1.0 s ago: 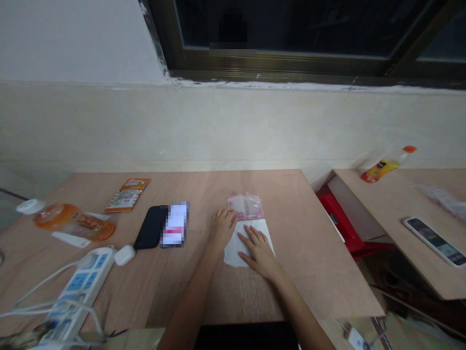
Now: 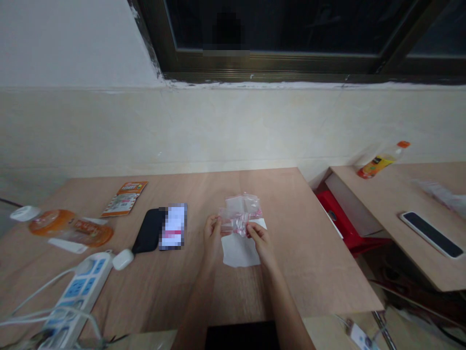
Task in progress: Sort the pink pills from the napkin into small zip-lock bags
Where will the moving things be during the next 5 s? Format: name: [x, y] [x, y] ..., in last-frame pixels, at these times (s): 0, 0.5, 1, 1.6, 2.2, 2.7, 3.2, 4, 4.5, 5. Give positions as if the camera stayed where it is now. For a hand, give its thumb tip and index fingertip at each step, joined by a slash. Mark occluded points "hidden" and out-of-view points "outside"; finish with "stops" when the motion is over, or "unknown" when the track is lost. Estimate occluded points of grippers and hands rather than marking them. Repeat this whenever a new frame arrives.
small clear zip-lock bag: [234, 221] [239, 232] [239, 235] [242, 237] [242, 237] [239, 235] [237, 237] [237, 239] [236, 239] [233, 237]
bunch of pink pills: [234, 227] hidden hidden hidden [238, 243] [229, 243] [228, 243] [251, 238] [249, 239] hidden
left hand: [222, 216]/[220, 218] [241, 234]/[241, 234] [238, 233]/[241, 241] [238, 238]/[238, 246] [239, 245]/[236, 224] [231, 242]/[233, 223] [234, 247]/[230, 220] [234, 245]/[226, 224] [234, 243]/[223, 223] [227, 237]/[218, 222]
right hand: [248, 225]/[243, 230] [241, 233]/[241, 237] [241, 234]/[241, 240] [250, 231]/[247, 232] [254, 233]/[253, 238] [254, 231]/[251, 234] [252, 226]/[242, 229] [252, 227]/[246, 233] [249, 227]/[245, 235] unknown

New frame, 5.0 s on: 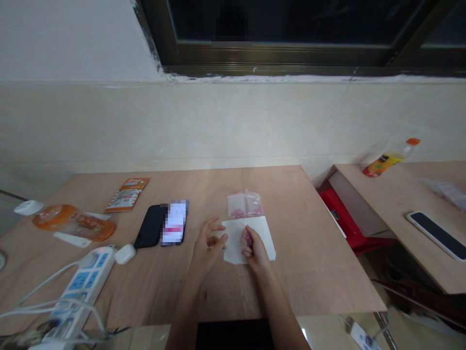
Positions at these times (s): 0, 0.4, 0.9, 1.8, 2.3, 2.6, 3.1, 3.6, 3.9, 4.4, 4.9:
small clear zip-lock bag: [233, 234] [217, 235] [210, 240] stops
small clear zip-lock bag: [236, 205] [236, 205] [236, 205] [236, 204] [235, 205] [219, 210] [221, 219] [231, 225] [233, 229] [239, 233] [240, 235]
left hand: [228, 234]/[219, 219] [210, 235]/[203, 221] [209, 250]/[203, 238] [240, 214]/[240, 210] [225, 205]/[227, 204] [206, 209]/[207, 210] [211, 217]/[209, 219] [222, 216]/[219, 218] [229, 222]/[224, 220] [240, 228]/[240, 236] [238, 230]/[238, 239]

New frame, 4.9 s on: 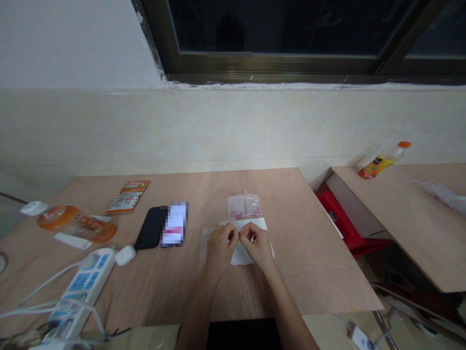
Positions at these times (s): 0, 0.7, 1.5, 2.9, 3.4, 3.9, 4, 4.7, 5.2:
small clear zip-lock bag: [239, 234] [240, 232] [238, 229] [241, 232] [238, 234] [237, 233] [237, 234] [206, 236] [211, 239]
left hand: [237, 230]/[237, 239] [234, 233]/[234, 242] [230, 230]/[229, 226] [234, 238]/[234, 229] [232, 239]/[230, 225] [227, 238]/[229, 230] [229, 240]/[232, 234] [221, 262]/[210, 240] [220, 255]/[218, 245]
right hand: [240, 233]/[241, 238] [248, 230]/[242, 229] [249, 223]/[242, 226] unknown

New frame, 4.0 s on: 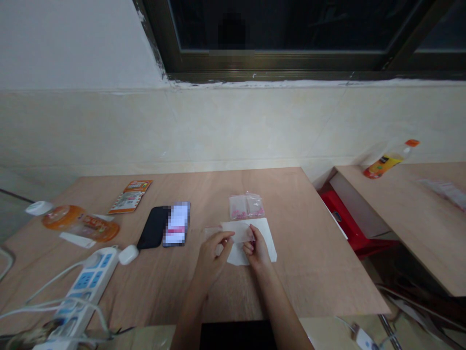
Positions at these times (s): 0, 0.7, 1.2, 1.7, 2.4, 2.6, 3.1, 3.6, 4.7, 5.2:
small clear zip-lock bag: [239, 234] [208, 236] [213, 239] [214, 236] hidden hidden hidden hidden [210, 241] [210, 241]
left hand: [231, 240]/[235, 234] [223, 262]/[212, 240] [222, 256]/[220, 245] [223, 232]/[212, 219] [232, 238]/[232, 219] [237, 236]/[239, 215] [241, 233]/[243, 213] [242, 234]/[243, 213] [223, 231]/[211, 220] [241, 220]/[241, 211]
right hand: [250, 223]/[252, 236] [244, 223]/[245, 231] [243, 225]/[244, 230] [242, 225]/[244, 230] [245, 224]/[244, 227] [245, 226]/[243, 228] [247, 220]/[244, 225] [247, 219]/[245, 228] [250, 217]/[249, 226] [260, 215]/[255, 223]

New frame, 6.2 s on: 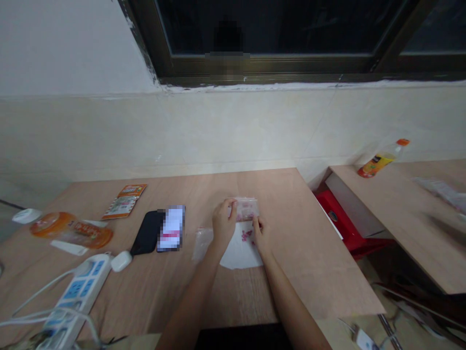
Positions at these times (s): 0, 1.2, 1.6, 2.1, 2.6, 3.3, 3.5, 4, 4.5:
small clear zip-lock bag: [244, 209] [237, 241] [236, 244] [237, 244] [237, 245] [238, 245] [237, 245] [242, 244] [238, 240]
left hand: [235, 204]/[238, 204] [235, 240]/[237, 241] [234, 241]/[235, 249] [233, 241]/[236, 248] [232, 241]/[234, 250] [235, 244]/[236, 254] [237, 241]/[235, 254] [237, 246]/[236, 261] [226, 236]/[228, 234]
right hand: [255, 216]/[252, 228] [235, 242]/[236, 246] [235, 244]/[237, 252] [238, 241]/[241, 252] [237, 242]/[238, 249] [240, 243]/[239, 248] [238, 245]/[236, 249] [247, 237]/[246, 241] [250, 237]/[248, 240]

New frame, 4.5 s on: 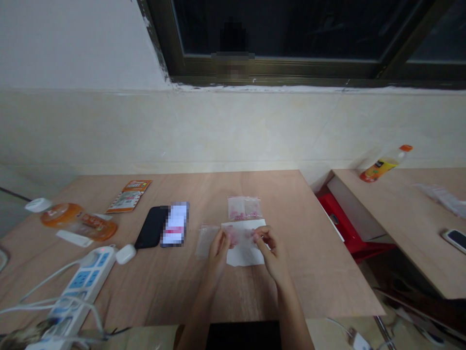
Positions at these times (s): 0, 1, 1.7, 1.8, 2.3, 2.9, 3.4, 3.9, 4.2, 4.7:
small clear zip-lock bag: [242, 237] [239, 236] [235, 236] [235, 236] [235, 233] [237, 238] [232, 235] [207, 230] [207, 238] [208, 238]
left hand: [230, 233]/[232, 231] [228, 234]/[229, 235] [215, 236]/[220, 232] [216, 237]/[221, 232] [224, 239]/[221, 231] [230, 239]/[227, 232] [225, 239]/[222, 232] [207, 247]/[204, 237] [213, 261]/[205, 245] [229, 242]/[228, 230]
right hand: [255, 234]/[252, 237] [250, 239]/[250, 237] [252, 229]/[239, 236] [253, 229]/[239, 233] [251, 230]/[240, 238] [250, 226]/[251, 241] [246, 227]/[249, 242] [270, 218]/[268, 232] [262, 219]/[262, 233] [259, 218]/[257, 231]

